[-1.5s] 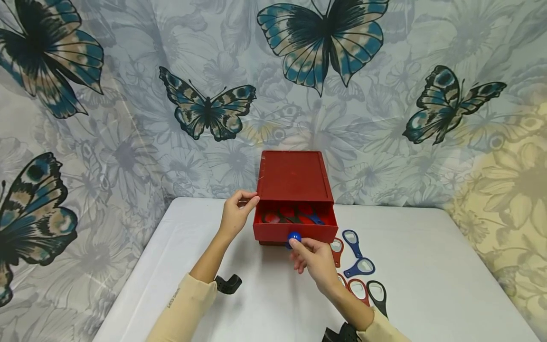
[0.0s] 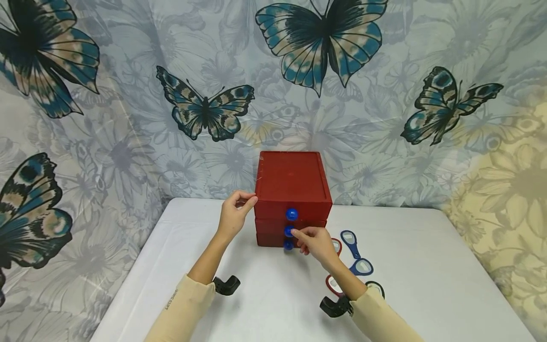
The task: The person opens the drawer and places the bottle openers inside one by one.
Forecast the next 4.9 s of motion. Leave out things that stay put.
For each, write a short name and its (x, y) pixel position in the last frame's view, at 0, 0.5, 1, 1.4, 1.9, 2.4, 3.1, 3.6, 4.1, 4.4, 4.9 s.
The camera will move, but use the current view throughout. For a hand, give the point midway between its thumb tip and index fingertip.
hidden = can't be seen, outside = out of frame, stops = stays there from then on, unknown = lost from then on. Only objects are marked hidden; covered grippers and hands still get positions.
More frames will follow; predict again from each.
red middle drawer with blue knob: (289, 229) (289, 229) (289, 231) (291, 241) (291, 249) stops
right hand: (300, 235) (297, 236) (297, 241) (297, 261) (296, 277) (296, 277) (315, 283) (352, 253) (362, 240) (364, 244) (362, 250)

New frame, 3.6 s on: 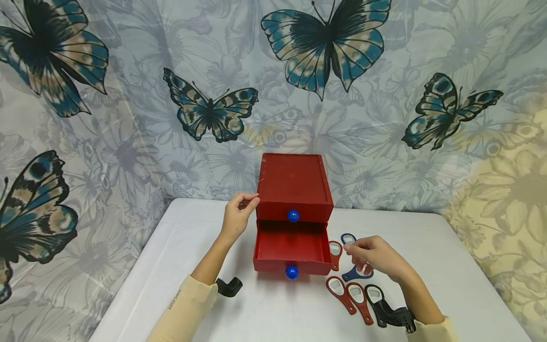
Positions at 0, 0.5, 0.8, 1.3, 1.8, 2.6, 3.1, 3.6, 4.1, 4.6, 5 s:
blue bottle opener: (350, 241) (350, 241) (350, 241) (351, 246) (351, 245) (351, 245) (355, 240) (360, 225) (357, 211) (345, 207) (327, 210)
right hand: (353, 254) (363, 243) (364, 246) (363, 253) (363, 255) (363, 254) (367, 248) (370, 231) (369, 218) (356, 215) (341, 218)

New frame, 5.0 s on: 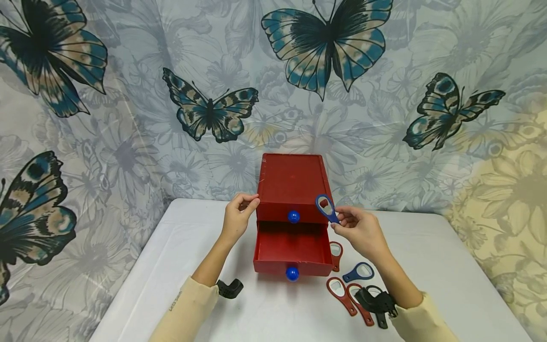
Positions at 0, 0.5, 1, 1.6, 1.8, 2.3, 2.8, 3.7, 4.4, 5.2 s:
blue bottle opener: (328, 211) (302, 223) (279, 239) (274, 243) stops
right hand: (342, 219) (316, 231) (292, 246) (283, 249) (279, 248) (295, 245) (333, 241) (371, 275) (387, 306) (394, 315)

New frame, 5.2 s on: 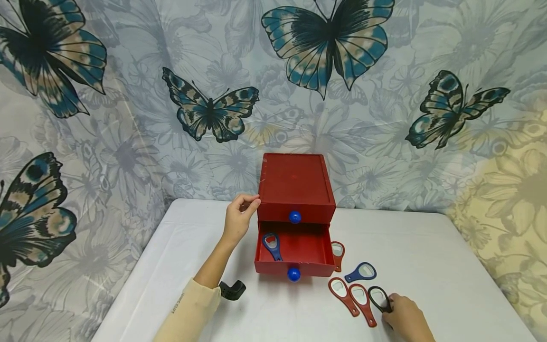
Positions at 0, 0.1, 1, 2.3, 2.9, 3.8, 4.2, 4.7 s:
black bottle opener: (382, 303) (382, 303) (385, 303) (360, 252) (335, 244) (303, 241) (296, 244) (293, 248)
right hand: (396, 316) (396, 316) (398, 312) (371, 259) (347, 250) (316, 247) (306, 248) (308, 243)

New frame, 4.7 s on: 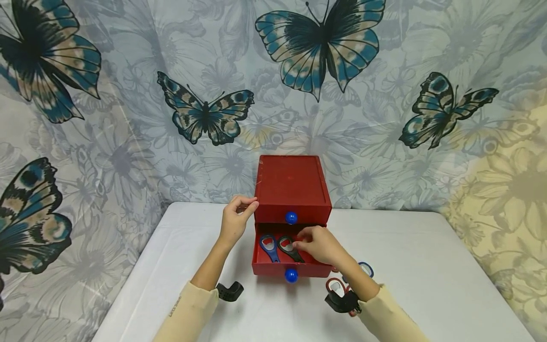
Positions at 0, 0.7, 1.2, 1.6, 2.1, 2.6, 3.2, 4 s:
blue bottle opener: (362, 271) (362, 271) (362, 271) (354, 274) (354, 274) (352, 263) (358, 263) (365, 265)
right hand: (304, 244) (352, 238) (360, 255) (366, 265) (364, 271) (361, 260) (370, 269) (377, 274)

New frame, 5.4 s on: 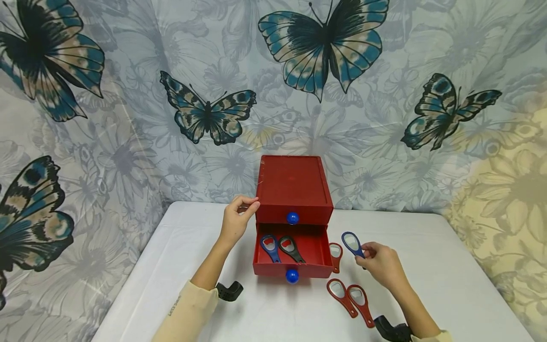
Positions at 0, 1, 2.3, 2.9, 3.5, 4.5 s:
blue bottle opener: (355, 246) (330, 241) (310, 238) (304, 237) (301, 242) (305, 246)
right hand: (368, 257) (344, 251) (323, 247) (318, 246) (316, 250) (312, 253)

